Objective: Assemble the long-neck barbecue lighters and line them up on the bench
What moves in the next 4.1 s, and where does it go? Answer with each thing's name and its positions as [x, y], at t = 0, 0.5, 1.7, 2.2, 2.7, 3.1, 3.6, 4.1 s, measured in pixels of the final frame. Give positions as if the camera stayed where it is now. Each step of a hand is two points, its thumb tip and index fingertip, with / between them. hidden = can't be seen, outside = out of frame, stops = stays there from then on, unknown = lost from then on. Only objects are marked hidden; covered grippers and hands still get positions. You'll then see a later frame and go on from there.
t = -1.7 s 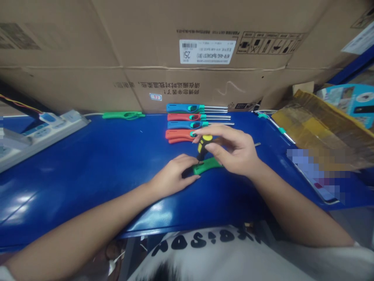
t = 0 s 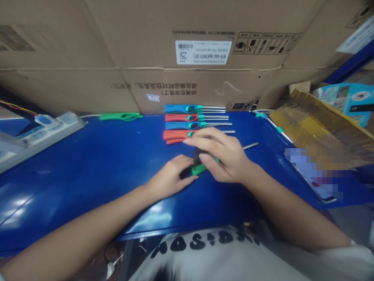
green long-neck lighter: [202, 168] [204, 166] [205, 169] [236, 162] [215, 163] [215, 163] [196, 121] [192, 114]
black and yellow screwdriver: [198, 155] [198, 153] [201, 153] [199, 158] [280, 105] [253, 127] hidden hidden
left hand: [198, 176]/[201, 168] [198, 177]/[201, 169] [198, 176]/[202, 168] [197, 175]/[201, 168] [196, 178]/[201, 162] [196, 171]/[202, 161] [179, 126]/[182, 119] [176, 118]/[178, 112]
right hand: [200, 157]/[186, 145] [202, 151]/[184, 144] [203, 155]/[189, 152] [196, 163]/[184, 151] [272, 102]/[275, 96] [250, 130]/[245, 125] [248, 131]/[246, 125] [247, 131]/[246, 125]

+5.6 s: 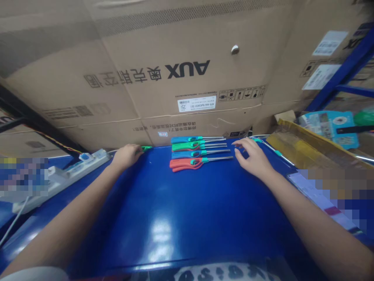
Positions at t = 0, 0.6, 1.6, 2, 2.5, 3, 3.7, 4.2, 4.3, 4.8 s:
green lighter casing half: [144, 148] [194, 179] [194, 183] [198, 183] [200, 174] [198, 177] [199, 178] [199, 178] [199, 178] [195, 174]
green lighter casing half: [144, 149] [194, 182] [193, 187] [197, 187] [198, 181] [200, 191] stops
metal nozzle tube with wires: [277, 152] [277, 152] [277, 152] [277, 152] [277, 152] [277, 152] [271, 147] [271, 148] [270, 145] [241, 148]
left hand: [143, 153]/[141, 154] [188, 187]/[186, 189] [184, 192]/[189, 178] [190, 192]/[193, 177] [188, 187]/[191, 174] [191, 186]/[191, 176] [186, 189]/[194, 185] [183, 188]/[194, 185] [183, 187]/[193, 184] [179, 187]/[190, 183]
right hand: [237, 149]/[232, 146] [204, 193]/[198, 183] [211, 193]/[209, 189] [215, 191]/[215, 186] [218, 169]/[219, 172] [212, 185]/[220, 186] [266, 151]/[271, 147] [267, 151]/[269, 150] [267, 148]/[269, 147] [239, 150]/[234, 144]

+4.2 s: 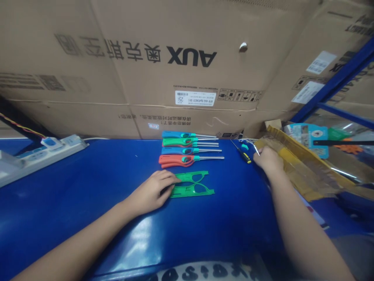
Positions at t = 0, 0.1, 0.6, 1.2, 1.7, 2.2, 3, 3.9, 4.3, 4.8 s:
green lighter casing half: [192, 190] [192, 190] [192, 190] [192, 190] [188, 185] stops
metal nozzle tube with wires: [258, 152] [258, 149] [234, 150] [212, 163] [208, 175] [207, 186] [206, 184] [206, 183] [205, 184] [203, 187]
left hand: [172, 186]/[183, 183] [171, 186]/[183, 183] [167, 185]/[180, 181] [169, 182]/[177, 178] [183, 190]/[184, 189] [182, 186]/[184, 183] [179, 185]/[186, 182] stops
right hand: [254, 155]/[256, 154] [255, 152]/[257, 151] [232, 152]/[228, 145] [215, 167]/[206, 164] [209, 178]/[203, 173] [209, 188]/[205, 189] [207, 185]/[203, 187] [207, 185]/[204, 186] [207, 185]/[205, 188] [209, 191]/[211, 197]

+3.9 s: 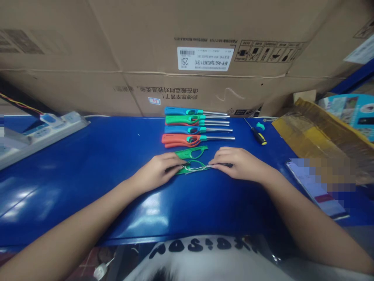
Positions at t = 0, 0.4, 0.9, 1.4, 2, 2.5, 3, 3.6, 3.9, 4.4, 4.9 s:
right hand: [213, 167]/[209, 168] [213, 166]/[211, 169] [215, 172]/[217, 178] [205, 171]/[199, 165] [212, 167]/[210, 168] [212, 169]/[213, 167] [214, 170]/[212, 168] [216, 165]/[212, 167] [215, 168]/[215, 169] [216, 169]/[217, 173] [209, 169]/[212, 173]

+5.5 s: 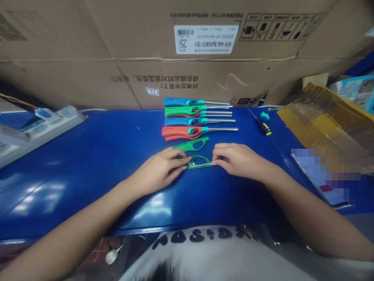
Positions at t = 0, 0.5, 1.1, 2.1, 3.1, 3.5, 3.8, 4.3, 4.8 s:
metal nozzle tube with wires: [213, 163] [213, 164] [215, 162] [214, 165] [231, 161] [217, 162] [215, 163] [213, 165] [212, 166]
right hand: [213, 161]/[216, 164] [213, 161]/[217, 164] [214, 162]/[212, 162] [202, 169]/[195, 160] [194, 169]/[195, 169] [207, 164]/[208, 163] [206, 169]/[203, 168] stops

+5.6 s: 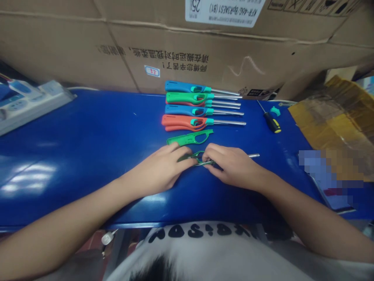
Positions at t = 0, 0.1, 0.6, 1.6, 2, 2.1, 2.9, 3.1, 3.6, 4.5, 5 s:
metal nozzle tube with wires: [212, 162] [211, 162] [213, 163] [224, 158] [223, 159] [223, 159] [223, 157] [223, 157] [223, 157] [225, 152] [232, 155]
right hand: [207, 165]/[205, 163] [206, 165]/[205, 164] [211, 165]/[210, 165] [225, 157]/[219, 153] [223, 157]/[224, 160] [223, 159]/[224, 161] [220, 158]/[225, 160] [219, 158]/[225, 160] [218, 158]/[226, 160] [217, 146]/[223, 147] [270, 113]/[271, 106]

